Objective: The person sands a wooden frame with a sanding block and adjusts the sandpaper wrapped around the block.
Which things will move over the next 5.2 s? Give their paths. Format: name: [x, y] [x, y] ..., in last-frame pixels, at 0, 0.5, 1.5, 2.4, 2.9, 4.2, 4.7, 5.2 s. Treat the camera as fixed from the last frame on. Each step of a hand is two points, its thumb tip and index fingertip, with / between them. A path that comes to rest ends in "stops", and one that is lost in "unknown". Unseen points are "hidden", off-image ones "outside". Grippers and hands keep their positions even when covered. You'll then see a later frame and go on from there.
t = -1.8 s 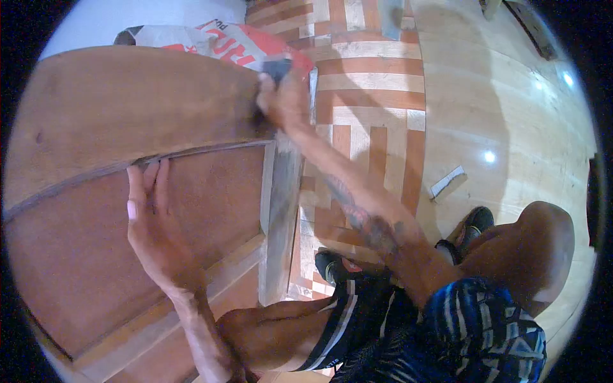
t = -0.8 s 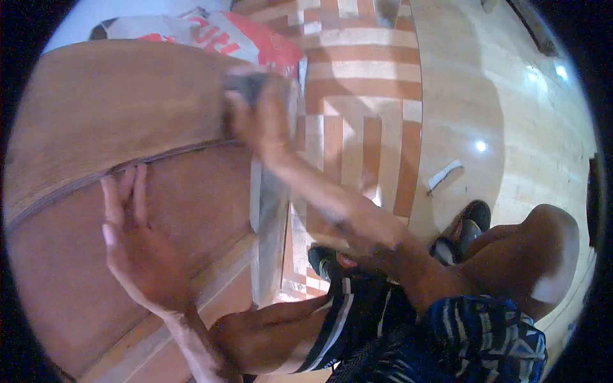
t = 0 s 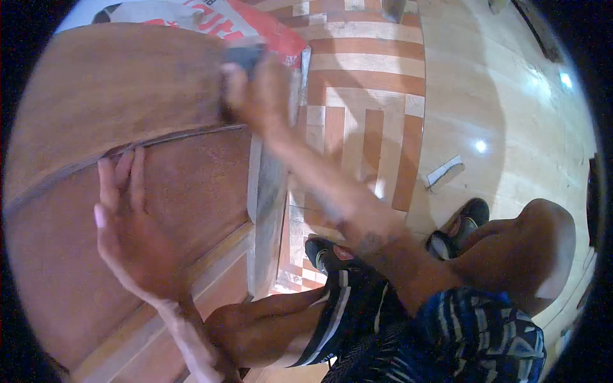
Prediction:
wooden sanding block wrapped in dark sandpaper: [242, 71] [254, 78] [267, 51] [226, 42] [270, 54] [237, 109] [223, 123] [233, 111]
left hand: [96, 216]/[111, 162] [90, 226]/[105, 165] [94, 222]/[108, 165] [95, 211]/[114, 159] [102, 214]/[112, 162] [114, 204]/[112, 163] [237, 193]/[163, 121] [251, 172]/[186, 98]
right hand: [221, 71]/[244, 66] [242, 74]/[258, 66] [241, 49]/[255, 40] [199, 43]/[220, 38] [249, 52]/[261, 52] [220, 73]/[207, 84] [217, 57]/[198, 98] [226, 49]/[208, 82]

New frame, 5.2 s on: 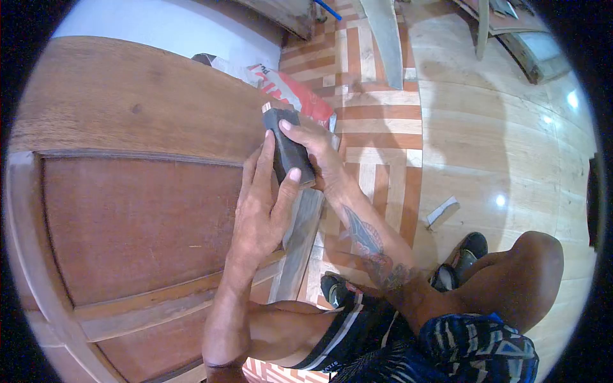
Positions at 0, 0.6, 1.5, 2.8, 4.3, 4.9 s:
wooden sanding block wrapped in dark sandpaper: [289, 146] [290, 144] [280, 138] [264, 134] [289, 109] [276, 120]
left hand: [296, 173]/[267, 135] [299, 168]/[268, 131] [241, 178]/[219, 168] [224, 177]/[213, 163] [217, 160]/[216, 167] [219, 159]/[216, 166]
right hand: [289, 116]/[275, 131] [288, 118]/[276, 127] [271, 140]/[287, 133] [257, 135]/[274, 129] [270, 117]/[288, 111] [267, 121]/[282, 116]

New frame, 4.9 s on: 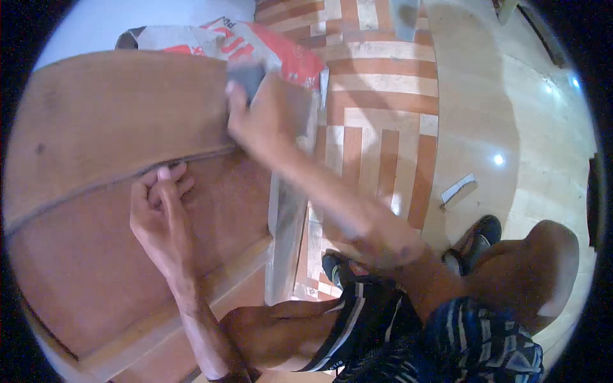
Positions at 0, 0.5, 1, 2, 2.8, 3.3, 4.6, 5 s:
wooden sanding block wrapped in dark sandpaper: [246, 88] [250, 83] [197, 131] [211, 134] [232, 120] [276, 81] [244, 135] [255, 127]
left hand: [166, 169]/[169, 172] [164, 168]/[170, 173] [164, 169]/[169, 171] [160, 170]/[168, 170] [164, 163]/[168, 170] [167, 171]/[168, 172] [166, 157]/[169, 169] [171, 157]/[171, 170]
right hand: [232, 92]/[255, 80] [237, 87]/[256, 76] [207, 123]/[228, 100] [212, 123]/[233, 104] [225, 125]/[240, 107] [258, 78]/[279, 77] [240, 130]/[260, 118] [248, 133]/[269, 122]

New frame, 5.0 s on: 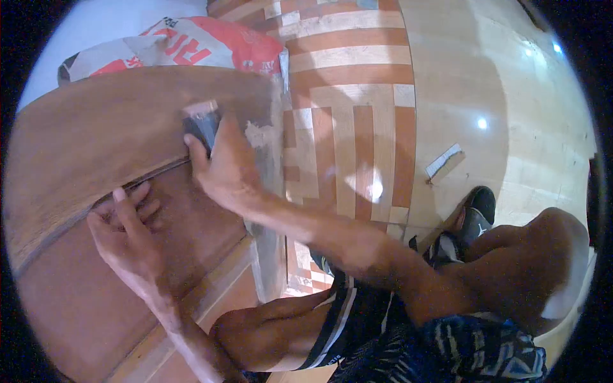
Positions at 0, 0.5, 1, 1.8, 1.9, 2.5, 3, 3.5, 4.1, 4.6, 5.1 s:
wooden sanding block wrapped in dark sandpaper: [204, 129] [244, 83] [234, 96] [207, 124] [206, 118] [223, 100] [203, 135] [251, 88] [185, 142] [203, 77] [187, 64]
left hand: [119, 185]/[125, 196] [120, 189]/[125, 200] [121, 187]/[123, 201] [125, 190]/[123, 196] [128, 187]/[127, 193] [128, 193]/[124, 199] [132, 188]/[125, 198] [131, 193]/[124, 203] [133, 188]/[124, 197] [133, 191]/[127, 201] [131, 202]/[126, 206]
right hand: [197, 137]/[219, 121] [224, 78]/[243, 74] [222, 93]/[238, 88] [195, 120]/[217, 102] [199, 127]/[217, 116] [215, 95]/[234, 83] [203, 137]/[219, 112] [231, 89]/[250, 80] [178, 136]/[201, 111] [186, 84]/[207, 76] [172, 69]/[198, 65]

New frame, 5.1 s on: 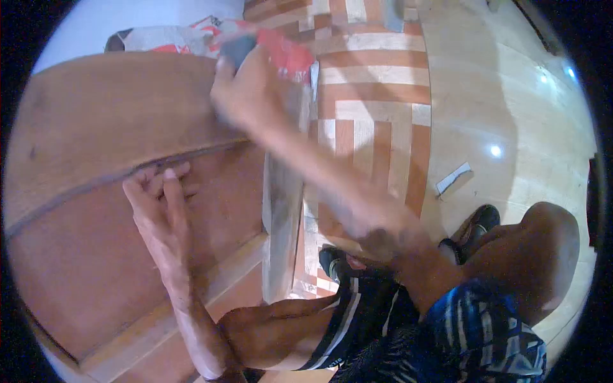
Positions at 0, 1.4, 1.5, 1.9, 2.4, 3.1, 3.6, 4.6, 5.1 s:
wooden sanding block wrapped in dark sandpaper: [237, 61] [236, 62] [220, 77] [219, 88] [200, 126] [207, 127] [231, 89] [162, 120] [241, 66]
left hand: [168, 171]/[161, 177] [156, 178]/[161, 180] [154, 176]/[159, 180] [153, 179]/[157, 175] [157, 175]/[160, 171] [158, 171]/[160, 172] [158, 170]/[161, 173] [152, 172]/[158, 175] [153, 172]/[160, 179]
right hand: [224, 62]/[245, 64] [214, 62]/[231, 57] [207, 85]/[228, 72] [203, 97]/[233, 84] [201, 127]/[226, 109] [203, 119]/[226, 100] [225, 86]/[246, 74] [164, 127]/[186, 97] [222, 81]/[240, 74]

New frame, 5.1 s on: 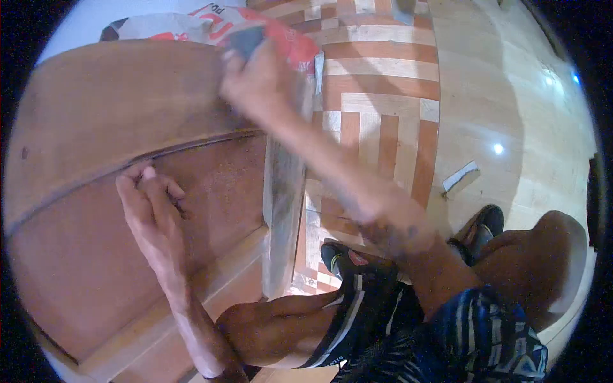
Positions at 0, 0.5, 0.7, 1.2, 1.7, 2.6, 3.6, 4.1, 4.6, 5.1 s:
wooden sanding block wrapped in dark sandpaper: [244, 54] [269, 60] [231, 91] [283, 64] [257, 81] [237, 111] [260, 70] [183, 114] [233, 61] [261, 65]
left hand: [148, 169]/[156, 176] [150, 168]/[156, 175] [154, 163]/[160, 171] [154, 165]/[158, 173] [155, 166]/[155, 172] [156, 161]/[158, 171] [154, 167]/[159, 170] [148, 163]/[141, 165] [154, 168]/[156, 171] [153, 170]/[156, 179]
right hand: [224, 69]/[243, 62] [256, 62]/[273, 60] [229, 93]/[242, 81] [259, 70]/[271, 66] [246, 82]/[263, 76] [236, 110]/[256, 100] [244, 75]/[259, 66] [192, 108]/[211, 80] [224, 65]/[239, 55] [234, 63]/[255, 67]

